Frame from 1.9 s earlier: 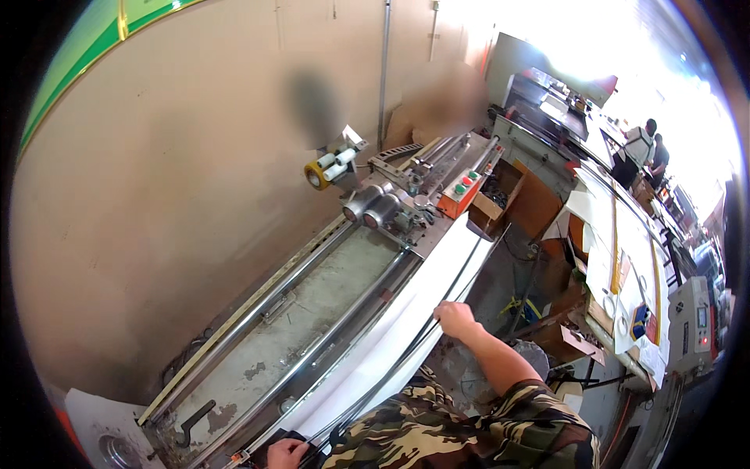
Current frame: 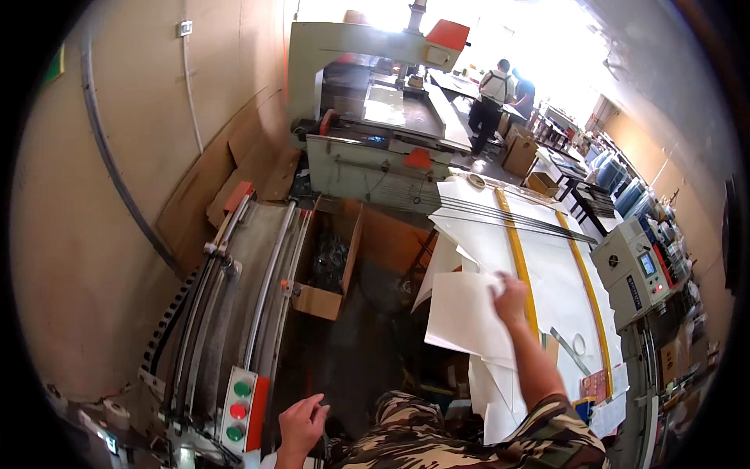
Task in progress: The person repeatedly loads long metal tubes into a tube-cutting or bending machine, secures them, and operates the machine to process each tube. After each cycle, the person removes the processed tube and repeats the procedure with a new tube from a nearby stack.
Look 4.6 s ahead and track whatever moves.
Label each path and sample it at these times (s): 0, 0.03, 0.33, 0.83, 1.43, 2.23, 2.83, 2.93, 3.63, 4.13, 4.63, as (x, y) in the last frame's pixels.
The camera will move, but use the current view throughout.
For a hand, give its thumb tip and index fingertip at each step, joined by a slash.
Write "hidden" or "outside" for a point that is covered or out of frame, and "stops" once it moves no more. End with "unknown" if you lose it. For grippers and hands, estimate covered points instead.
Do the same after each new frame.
bundle of long thin dark tubes: (492, 216) (492, 216) (492, 216) (474, 222) (601, 119) (169, 374) outside outside outside outside outside
left hand: (322, 408)/(315, 398) (316, 403)/(310, 392) (328, 376)/(322, 370) (313, 334)/(309, 331) (349, 284)/(346, 284) unknown
right hand: (489, 291)/(498, 277) (500, 285)/(511, 272) (529, 258)/(542, 244) (509, 231)/(511, 231) (630, 83)/(622, 94) (230, 170)/(213, 168) (258, 373)/(256, 377) (263, 388)/(263, 392) (289, 465)/(279, 458) outside outside

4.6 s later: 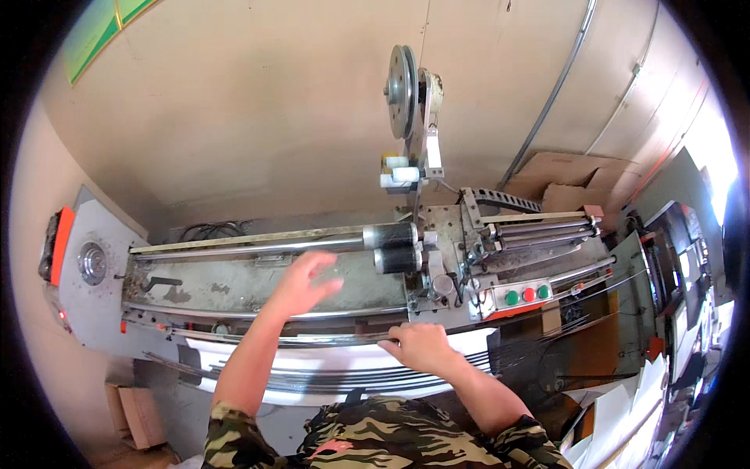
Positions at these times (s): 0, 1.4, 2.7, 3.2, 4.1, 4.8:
long thin dark tube: (384, 338) (393, 309) (412, 247) (428, 235) (428, 239) (389, 245)
left hand: (339, 287)/(331, 261) (411, 279)/(413, 253) (397, 249)/(396, 245) (385, 247)/(387, 241) (394, 248)/(391, 234) (371, 283)/(371, 241)
right hand: (382, 344)/(393, 343) (408, 314)/(421, 308) (450, 243)/(456, 243) (446, 241)/(453, 230) (469, 240)/(473, 222) (428, 247)/(433, 241)

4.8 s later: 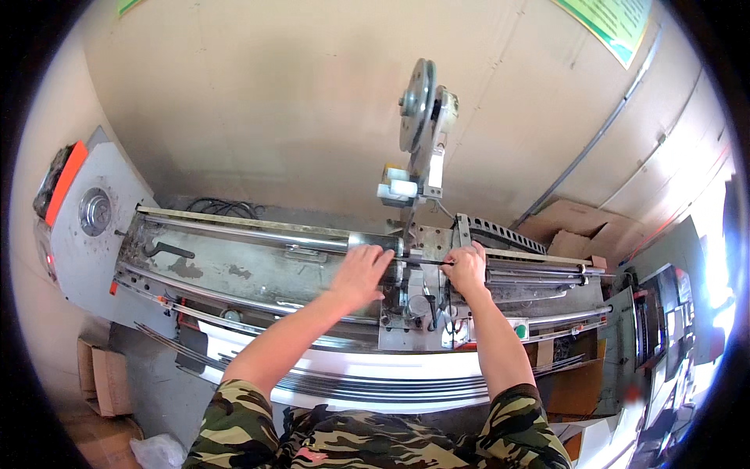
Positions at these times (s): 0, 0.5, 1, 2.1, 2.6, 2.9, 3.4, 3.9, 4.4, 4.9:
long thin dark tube: (404, 259) (312, 246) (204, 225) (147, 217) (147, 223) (149, 224) (157, 225) (200, 235) (173, 226) (177, 225)
left hand: (381, 293)/(391, 253) (284, 261)/(289, 243) (172, 239)/(174, 218) (125, 222)/(127, 210) (120, 233)/(117, 197) (120, 230)/(120, 204) (121, 217)/(125, 208) (126, 210)/(131, 210) stops
right hand: (441, 268)/(447, 263) (354, 266)/(357, 249) (205, 380)/(200, 348) (173, 260)/(186, 216) (168, 271)/(175, 224) (165, 271)/(170, 225) (172, 270)/(180, 226) unknown

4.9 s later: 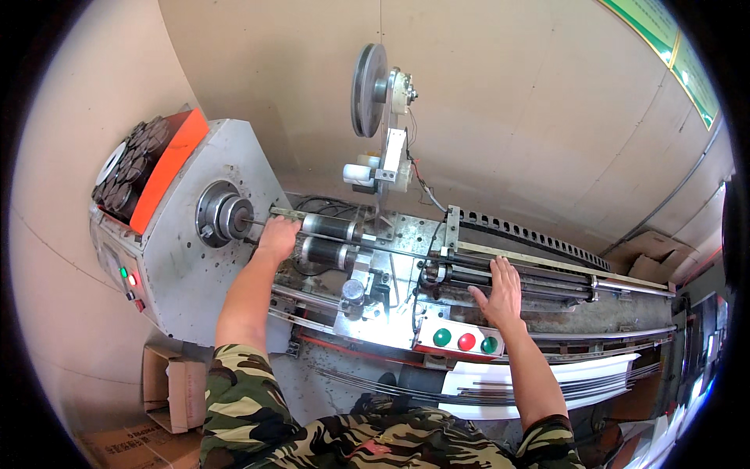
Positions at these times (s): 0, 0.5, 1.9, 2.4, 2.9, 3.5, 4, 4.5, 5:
long thin dark tube: (420, 257) (421, 255) (443, 257) (453, 260) (449, 256) (430, 252) (427, 252) (427, 251) (420, 248)
left hand: (290, 234)/(294, 231) (296, 236)/(301, 231) (317, 238)/(323, 233) (321, 239)/(327, 235) (331, 239)/(335, 236) (329, 238)/(335, 235) (331, 240)/(338, 234) (329, 238)/(334, 233) (325, 235)/(330, 231)
right hand: (474, 289)/(495, 262) (467, 282)/(489, 259) (476, 275)/(495, 256) (485, 276)/(503, 259) stops

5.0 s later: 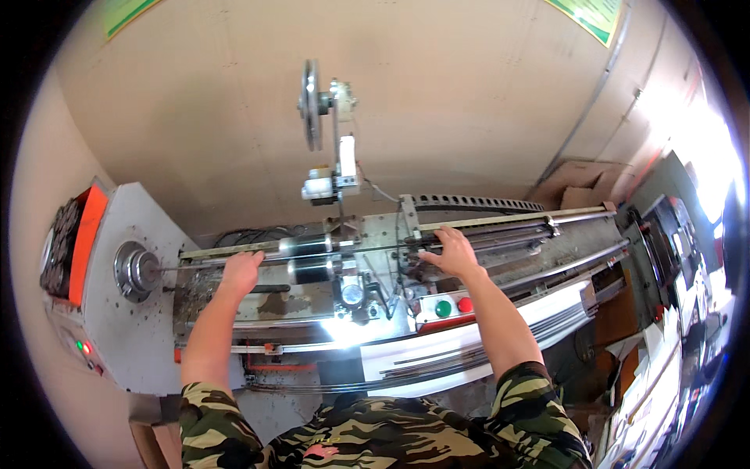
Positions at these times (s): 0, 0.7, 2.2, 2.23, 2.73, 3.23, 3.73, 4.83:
long thin dark tube: (346, 251) (326, 253) (311, 255) (311, 255) (310, 253) (309, 254) (312, 252) (295, 253)
left hand: (254, 265)/(258, 260) (247, 267)/(254, 261) (250, 265)/(256, 259) (250, 265)/(256, 258) (256, 263)/(263, 257) (263, 262)/(268, 256) (272, 260)/(278, 254) (292, 257)/(299, 251)
right hand: (423, 255)/(438, 232) (419, 252)/(435, 227) (377, 248)/(385, 230) (374, 249)/(382, 231) (357, 248)/(361, 233) (354, 249)/(357, 234) (353, 247)/(357, 233) (375, 243)/(377, 228)

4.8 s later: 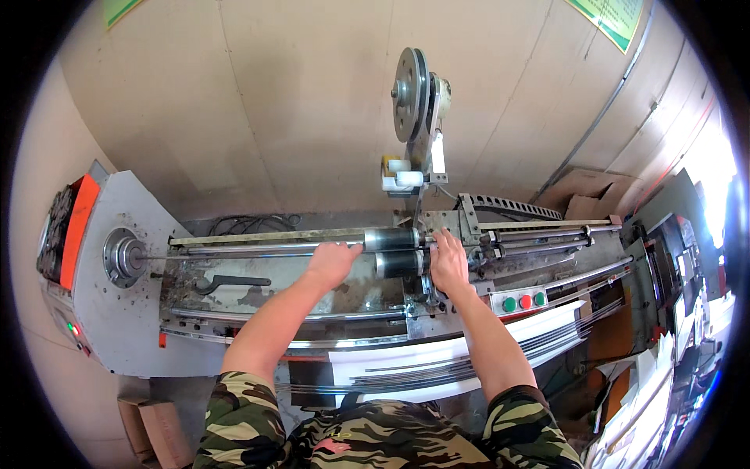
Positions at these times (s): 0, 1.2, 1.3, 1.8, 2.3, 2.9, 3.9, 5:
long thin dark tube: (349, 254) (356, 252) (356, 251) (362, 249) (358, 248) (339, 247) (333, 248) (329, 246)
left hand: (345, 258)/(352, 252) (331, 256)/(349, 239) (330, 256)/(349, 237) (330, 255)/(348, 235) (335, 253)/(352, 233) (343, 254)/(360, 230) (353, 252)/(365, 231) (350, 254)/(365, 230)

